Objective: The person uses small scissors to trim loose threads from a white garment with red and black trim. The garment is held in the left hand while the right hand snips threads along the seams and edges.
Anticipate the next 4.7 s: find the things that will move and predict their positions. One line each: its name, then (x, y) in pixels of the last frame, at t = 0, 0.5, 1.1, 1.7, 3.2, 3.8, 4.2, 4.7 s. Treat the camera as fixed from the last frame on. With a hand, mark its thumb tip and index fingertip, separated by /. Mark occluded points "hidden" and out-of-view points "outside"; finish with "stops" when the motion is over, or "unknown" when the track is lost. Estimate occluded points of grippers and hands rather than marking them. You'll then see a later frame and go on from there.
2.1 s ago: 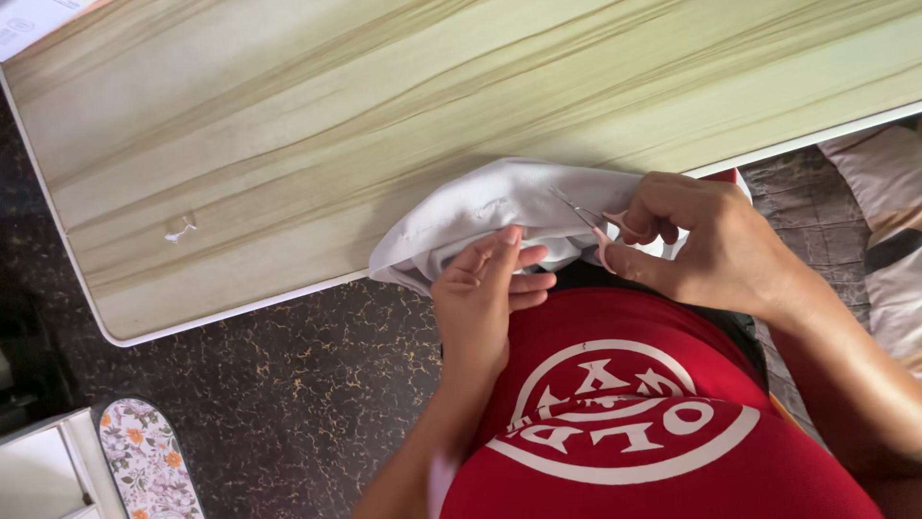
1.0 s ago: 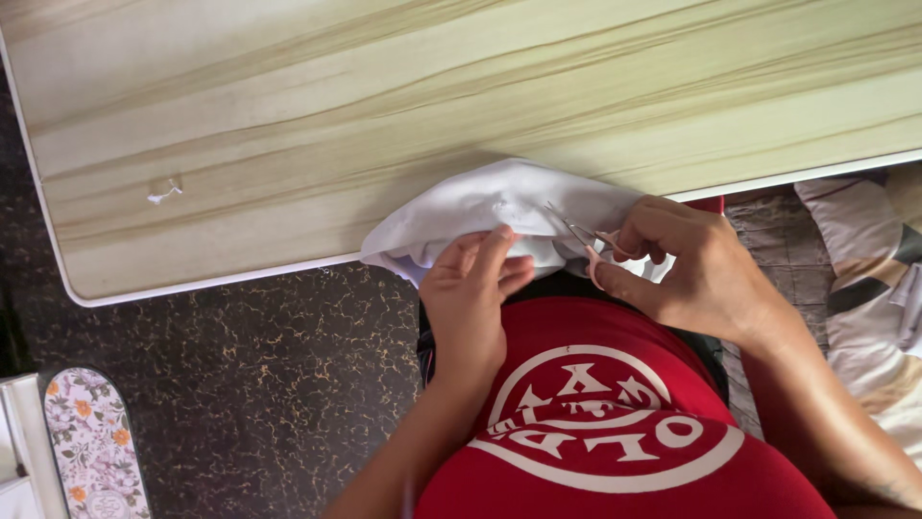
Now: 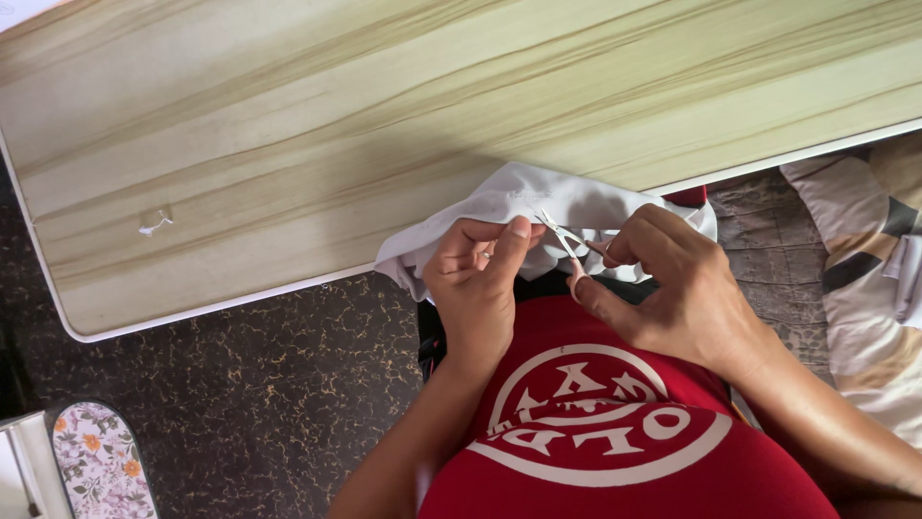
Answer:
small pink-handled scissors: (566, 241) (567, 239) (579, 242) stops
left hand: (519, 226)/(517, 237) (527, 230)/(524, 239) (513, 224)/(508, 220) (515, 223)/(508, 213) stops
right hand: (582, 284)/(610, 256) (587, 281)/(614, 266) (596, 289)/(627, 271) (591, 277)/(621, 259) (598, 267)/(616, 259) (587, 280)/(621, 244) (607, 269)/(631, 267) (594, 281)/(631, 258)

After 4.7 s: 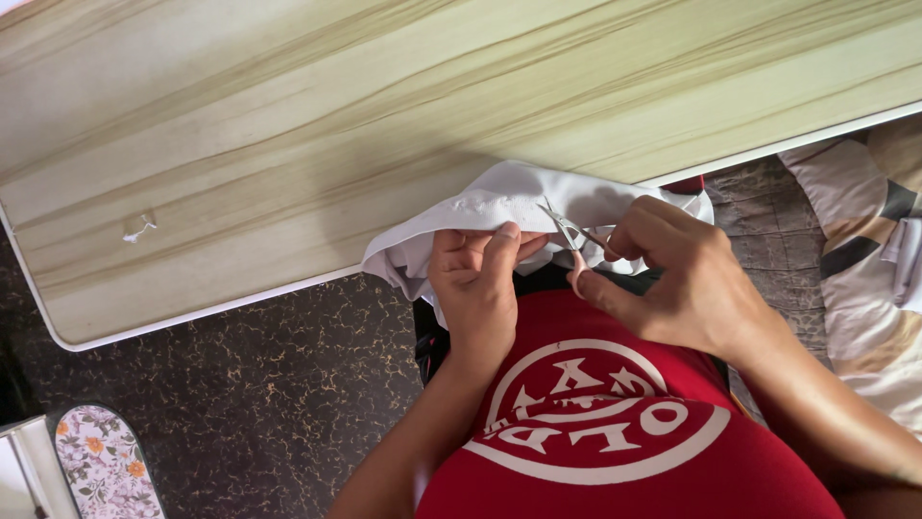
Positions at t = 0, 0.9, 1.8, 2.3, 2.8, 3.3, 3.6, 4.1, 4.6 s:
small pink-handled scissors: (572, 238) (563, 245) (563, 240) (577, 244) (556, 251) (564, 244) (601, 226) (583, 219) (604, 235)
white garment with red and black trim: (524, 211) (521, 214) (527, 212) (530, 212) (533, 214) (531, 215) (525, 217) (516, 232) (531, 228)
left hand: (509, 228)/(499, 210) (508, 230)/(488, 215) (528, 236)/(494, 217) (523, 236)/(516, 220) (512, 238)/(533, 246) (522, 237)/(531, 239) (520, 239)/(527, 269) (508, 234)/(527, 228) (515, 237)/(509, 239)
right hand: (585, 281)/(622, 257) (580, 291)/(612, 271) (582, 279)/(614, 265) (585, 283)/(612, 263) (568, 292)/(601, 265) (580, 278)/(603, 270) (601, 259)/(619, 210) (592, 253)/(608, 204) (613, 275)/(641, 253)

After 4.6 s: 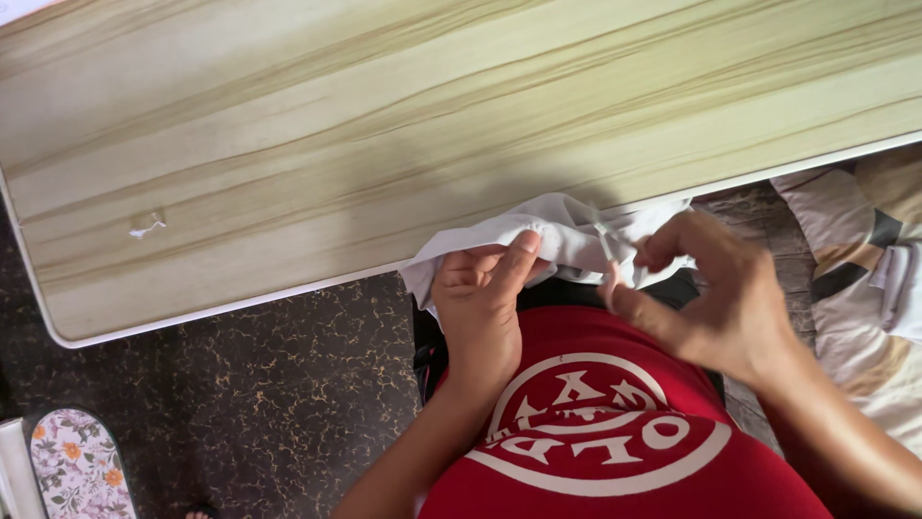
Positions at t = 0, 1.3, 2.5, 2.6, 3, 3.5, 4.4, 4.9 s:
small pink-handled scissors: (611, 244) (573, 266) (603, 245) (613, 255) (600, 231) (617, 215) (590, 257) (611, 267)
left hand: (524, 243)/(517, 245) (518, 243)/(516, 236) (531, 253)/(519, 258) (536, 249)/(522, 255) (534, 245)/(547, 241) (537, 251)/(530, 245) (539, 250)/(540, 239) (535, 244)/(527, 248)
right hand: (619, 283)/(647, 263) (590, 313)/(623, 290) (606, 273)/(628, 279) (601, 279)/(627, 254) (603, 266)/(626, 215) (617, 249)/(642, 215) (606, 289)/(639, 269) (617, 299)/(642, 277)

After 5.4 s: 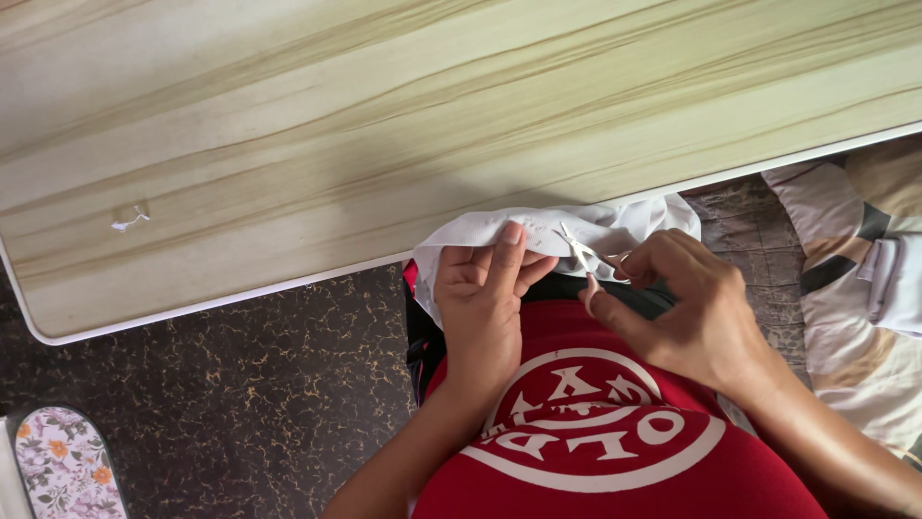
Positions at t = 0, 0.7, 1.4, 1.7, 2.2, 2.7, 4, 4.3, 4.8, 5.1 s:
small pink-handled scissors: (585, 257) (585, 255) (588, 252) (591, 251) (631, 219) (653, 190) (665, 229) (648, 224) (669, 205) (644, 214)
white garment with red and black trim: (545, 235) (547, 236) (548, 236) (548, 236) (537, 239) (543, 238) (528, 244) (539, 244) (547, 236) (541, 236)
left hand: (514, 236)/(505, 223) (511, 234)/(507, 222) (518, 235)/(513, 223) (517, 236)/(512, 225) (538, 234)/(555, 242) (530, 236)/(548, 230) (551, 248)/(558, 247) (508, 232)/(541, 243) (530, 243)/(530, 243) (535, 243)/(538, 231)
right hand: (600, 298)/(636, 280) (599, 298)/(635, 270) (603, 295)/(638, 276) (607, 289)/(635, 282) (628, 262)/(655, 212) (644, 225)/(679, 189) (649, 253)/(671, 213) (641, 247)/(669, 214) (664, 230)/(692, 192) (648, 246)/(671, 208)

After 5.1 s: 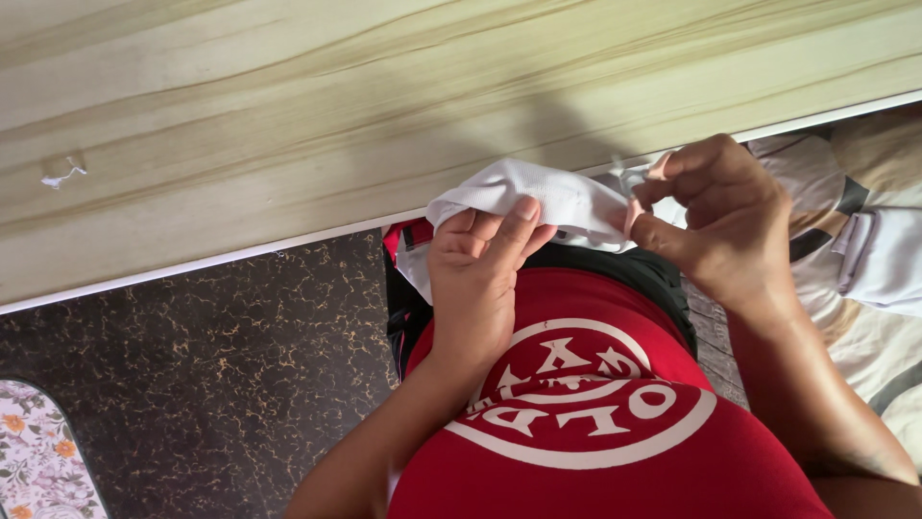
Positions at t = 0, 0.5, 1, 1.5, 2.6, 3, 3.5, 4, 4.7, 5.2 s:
small pink-handled scissors: (635, 185) (595, 222) (590, 219) (606, 223) (588, 223) (589, 217) (642, 178) (633, 191) (684, 169) (612, 181)
left hand: (525, 212)/(528, 200) (536, 219)/(539, 218) (544, 220)/(544, 222) (541, 213)/(534, 238) (541, 221)/(541, 203) (534, 221)/(534, 201) (483, 194)/(484, 189) (534, 211)/(485, 194) (493, 194)/(461, 173) (447, 191)/(425, 176)
right hand: (637, 218)/(663, 178) (609, 250)/(650, 235) (606, 243)/(644, 236) (617, 247)/(652, 237) (601, 244)/(636, 229) (608, 235)/(635, 234) (629, 216)/(671, 163) (624, 226)/(651, 179) (661, 210)/(706, 147) (596, 202)/(656, 160)

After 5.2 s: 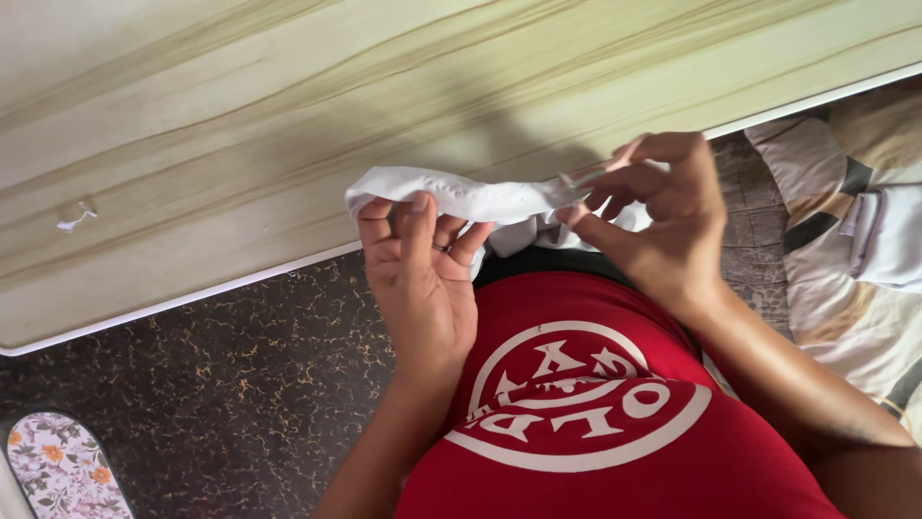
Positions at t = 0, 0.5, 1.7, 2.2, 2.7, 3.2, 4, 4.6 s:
small pink-handled scissors: (588, 180) (609, 199) (563, 226) (584, 218) (617, 185) (555, 231) (558, 234) (617, 214)
white garment with red and black trim: (497, 203) (508, 223) (504, 214) (504, 213) (501, 215) (497, 209) stops
left hand: (420, 205)/(399, 191) (483, 205)/(503, 209) (496, 213)/(522, 228) (500, 218)/(523, 217) (440, 230)/(476, 206) (502, 208)/(492, 197) (495, 212)/(456, 190) (490, 212)/(465, 194)
right hand: (575, 202)/(629, 156) (597, 214)/(658, 171) (577, 261)/(615, 234) (594, 236)/(612, 237) (595, 212)/(635, 166) (565, 253)/(591, 220) (571, 258)/(608, 239) (592, 238)/(622, 203)

